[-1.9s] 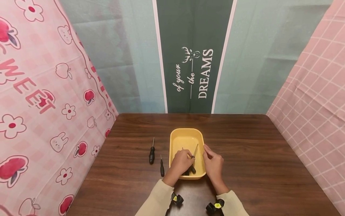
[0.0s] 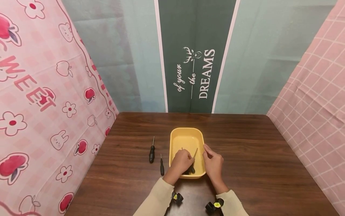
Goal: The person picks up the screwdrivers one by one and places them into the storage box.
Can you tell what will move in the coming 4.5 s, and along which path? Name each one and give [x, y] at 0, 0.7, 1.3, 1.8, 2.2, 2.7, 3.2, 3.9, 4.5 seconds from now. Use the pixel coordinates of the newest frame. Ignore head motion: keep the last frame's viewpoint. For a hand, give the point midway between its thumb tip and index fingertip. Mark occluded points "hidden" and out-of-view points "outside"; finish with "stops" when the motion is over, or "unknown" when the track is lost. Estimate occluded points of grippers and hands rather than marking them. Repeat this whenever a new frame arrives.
left hand: [196, 162] [195, 165] [195, 165] [198, 158] [195, 154] [191, 151] [187, 148] [184, 147] [180, 147]

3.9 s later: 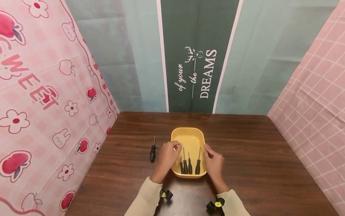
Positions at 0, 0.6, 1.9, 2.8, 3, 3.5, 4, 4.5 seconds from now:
left hand: [185, 147] [181, 147] [172, 148] [167, 148] [165, 149] [162, 149] [160, 149] [158, 150]

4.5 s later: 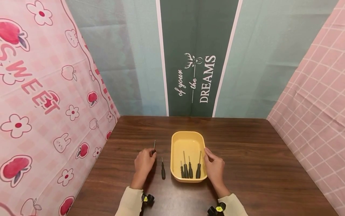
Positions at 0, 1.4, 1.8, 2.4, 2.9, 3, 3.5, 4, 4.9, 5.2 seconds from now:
thick black-handled screwdriver: [153, 152] [154, 152] [154, 151] [155, 150] [155, 149] [155, 149] [156, 149] [157, 149] [162, 148] [161, 149]
left hand: [158, 153] [159, 159] [159, 157] [158, 156] [160, 154] [160, 154] [159, 155] [160, 154] [165, 150] [165, 150]

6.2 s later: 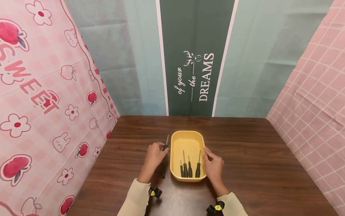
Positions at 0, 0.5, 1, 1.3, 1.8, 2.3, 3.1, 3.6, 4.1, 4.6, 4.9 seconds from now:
thick black-handled screwdriver: [165, 148] [169, 148] [171, 148] [174, 148] [177, 150] [179, 151] [185, 154] [187, 155] [188, 154] [189, 155] [191, 156]
left hand: [170, 149] [173, 150] [177, 149] [178, 149] [182, 151] [184, 152] [190, 156] [191, 157] [192, 157] [194, 158] [196, 158]

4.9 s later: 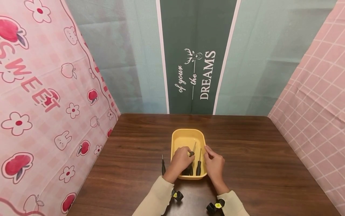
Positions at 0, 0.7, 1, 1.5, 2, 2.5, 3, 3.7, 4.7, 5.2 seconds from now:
thick black-handled screwdriver: [192, 154] [194, 156] [194, 156] [194, 157] [194, 157] [195, 158] [196, 159] stops

